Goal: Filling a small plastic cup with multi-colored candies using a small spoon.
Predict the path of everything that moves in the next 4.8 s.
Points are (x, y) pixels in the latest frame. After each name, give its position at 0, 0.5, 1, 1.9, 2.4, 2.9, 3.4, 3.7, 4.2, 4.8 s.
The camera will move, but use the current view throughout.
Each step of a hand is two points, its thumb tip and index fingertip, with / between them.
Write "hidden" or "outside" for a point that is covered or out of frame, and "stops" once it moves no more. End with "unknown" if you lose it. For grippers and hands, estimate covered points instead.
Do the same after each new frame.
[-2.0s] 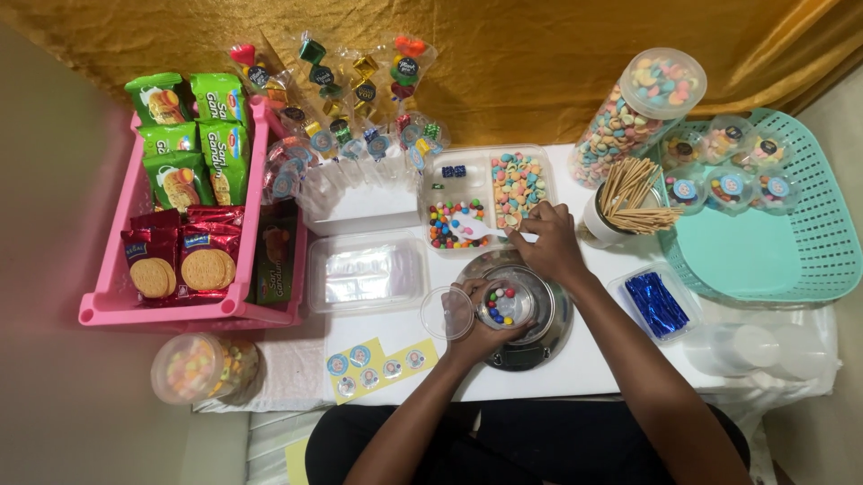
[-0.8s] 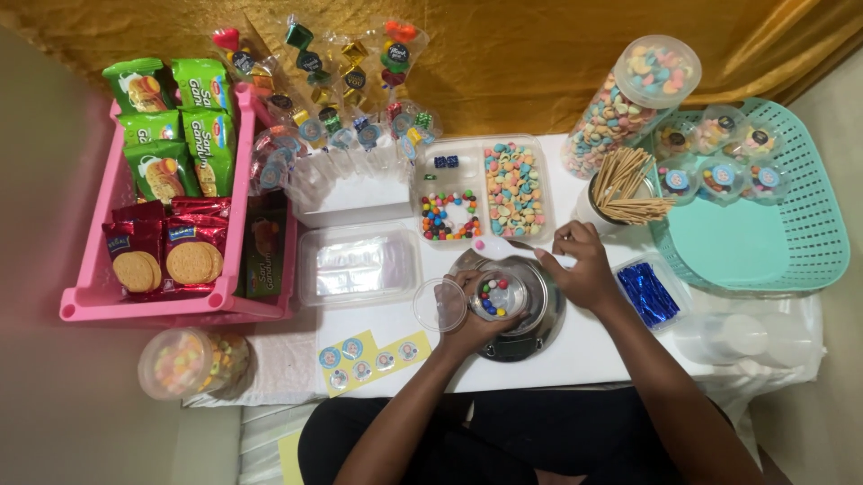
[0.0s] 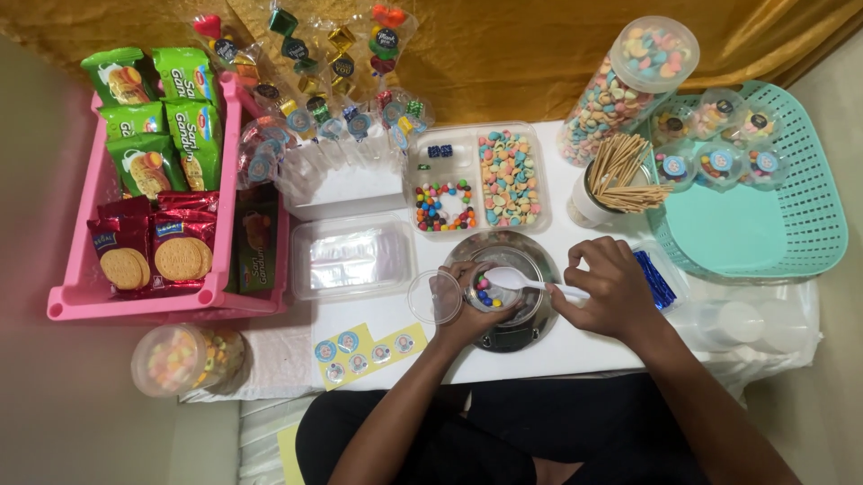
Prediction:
small white plastic spoon: (533, 284) (531, 291) (524, 291) (523, 295) (524, 256) (484, 208) (472, 200) (471, 206) (500, 222) (527, 269)
left hand: (517, 309)/(493, 266) (517, 309)/(494, 267) (517, 307)/(493, 268) (519, 310)/(488, 263) (516, 311)/(486, 272) (515, 310)/(490, 268) (517, 309)/(490, 264) (516, 307)/(490, 265) (515, 311)/(482, 260) (510, 304)/(475, 265)
right hand: (549, 284)/(578, 291) (539, 298)/(562, 298) (532, 303)/(552, 302) (531, 300)/(546, 290) (559, 263)/(565, 270) (491, 208)/(502, 207) (479, 199)/(488, 201) (485, 198)/(492, 202) (518, 212)/(524, 227) (545, 257)/(552, 260)

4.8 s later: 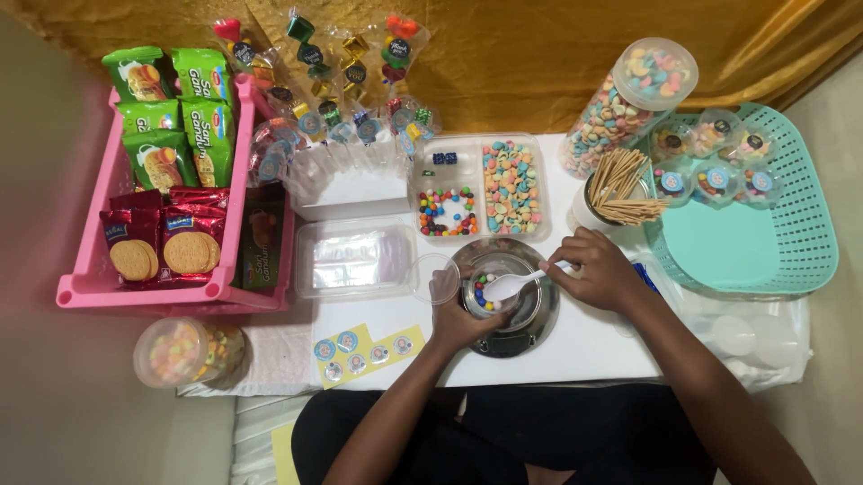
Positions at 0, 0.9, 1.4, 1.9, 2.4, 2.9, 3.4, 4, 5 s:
small white plastic spoon: (526, 279) (524, 287) (520, 288) (521, 289) (531, 228) (521, 241) (532, 231) (508, 228) (472, 203)
right hand: (544, 267)/(551, 271) (532, 283)/(542, 274) (527, 285)/(538, 277) (525, 283)/(539, 276) (554, 241)/(542, 246) (540, 253)/(528, 263) (551, 249)/(537, 257) (524, 234)/(519, 235) (493, 189)/(489, 189)

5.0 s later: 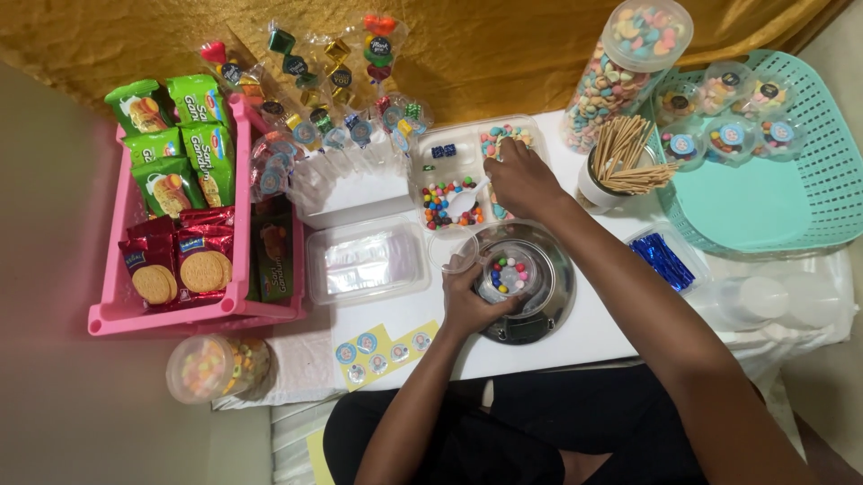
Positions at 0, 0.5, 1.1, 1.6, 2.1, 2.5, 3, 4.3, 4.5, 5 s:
small white plastic spoon: (476, 190) (478, 195) (491, 200) (524, 224) (534, 249) (529, 257) (540, 233) (481, 193) (489, 199) (540, 254)
round blue candy: hidden hidden hidden hidden hidden hidden hidden (446, 200) (453, 206) (502, 264)
right hand: (495, 173)/(492, 174) (499, 181)/(496, 179) (515, 188)/(513, 191) (550, 206)/(551, 212) (555, 233)/(555, 230) (547, 245)/(546, 236) (561, 200)/(563, 195) (488, 190)/(500, 189) (500, 199)/(512, 196) (557, 246)/(571, 246)

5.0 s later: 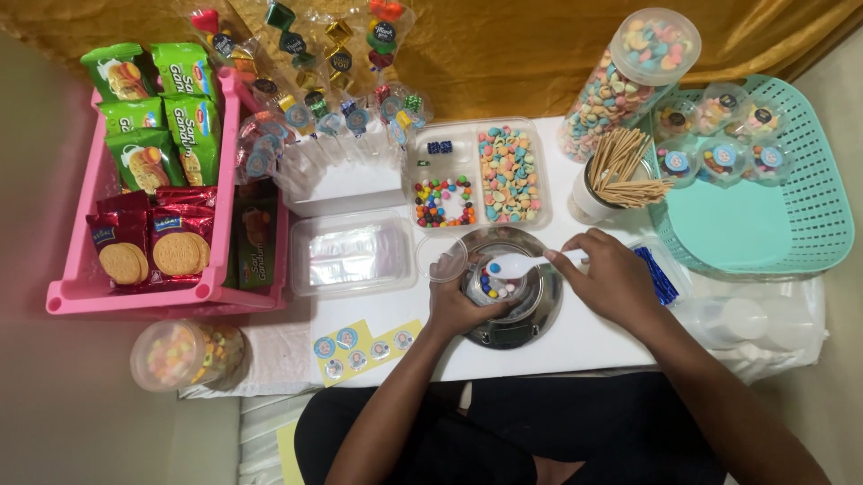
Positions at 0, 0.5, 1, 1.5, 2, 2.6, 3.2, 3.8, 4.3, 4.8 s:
small white plastic spoon: (534, 261) (525, 270) (526, 275) (514, 213) (471, 199) (479, 196) (525, 259) (525, 276) (535, 277) (542, 272)
round pink candy: hidden hidden hidden hidden hidden (443, 190) (498, 257) hidden hidden hidden
right hand: (552, 255)/(566, 256) (530, 268)/(551, 260) (534, 272)/(550, 263) (529, 214)/(541, 212) (475, 200)/(491, 207) (496, 196)/(500, 197) (552, 258)/(552, 256) (536, 278)/(546, 272) (547, 282)/(557, 273) (559, 274)/(571, 268)

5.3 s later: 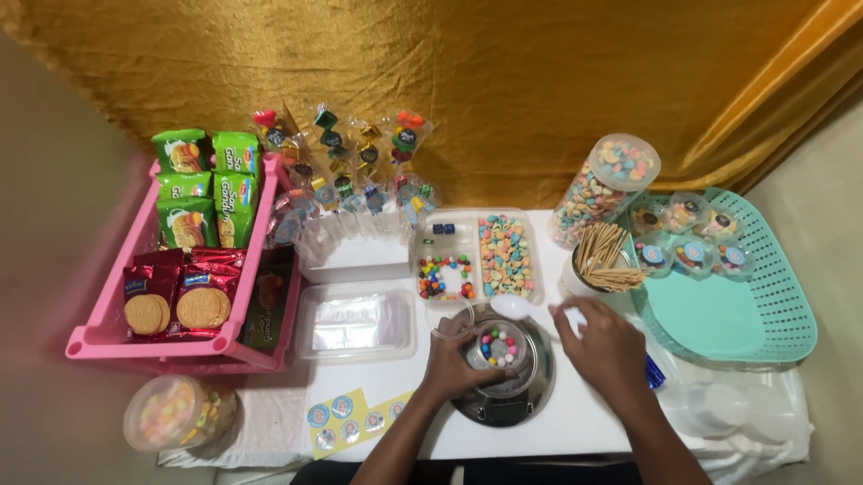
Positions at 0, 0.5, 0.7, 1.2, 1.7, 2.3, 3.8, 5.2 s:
small white plastic spoon: (534, 311) (488, 264) (477, 263) (471, 266) (504, 283) (525, 324) (487, 280) (496, 283)
right hand: (555, 313)/(562, 311) (504, 263)/(507, 260) (488, 259)/(493, 257) (485, 264)/(486, 262) (521, 283)/(525, 280) (539, 323)/(548, 323) (502, 277)/(508, 276) (516, 282)/(520, 280)

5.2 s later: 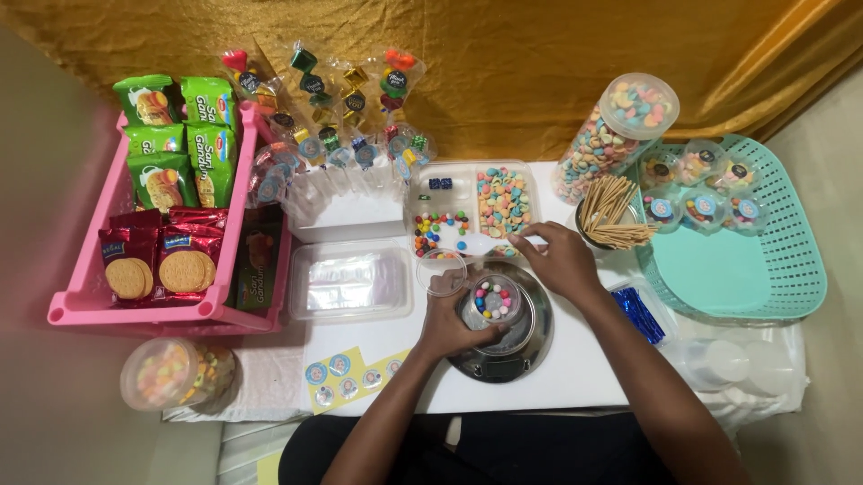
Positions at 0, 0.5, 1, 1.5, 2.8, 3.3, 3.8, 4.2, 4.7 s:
small white plastic spoon: (495, 242) (533, 292) (523, 297) (529, 295) (465, 235) (468, 233) (498, 239) (529, 283) (524, 294)
round blue candy: (461, 245) (513, 292) (491, 282) hidden hidden hidden hidden hidden hidden
round orange candy: hidden hidden hidden hidden hidden (432, 239) (472, 245) (500, 285) (490, 282)
right hand: (516, 242)/(520, 239) (556, 290)/(559, 290) (534, 298)/(552, 304) (551, 297)/(568, 305) (477, 228)/(485, 228) (476, 227)/(484, 228) (514, 237)/(524, 235) (547, 278)/(556, 280) (538, 284)/(558, 296)

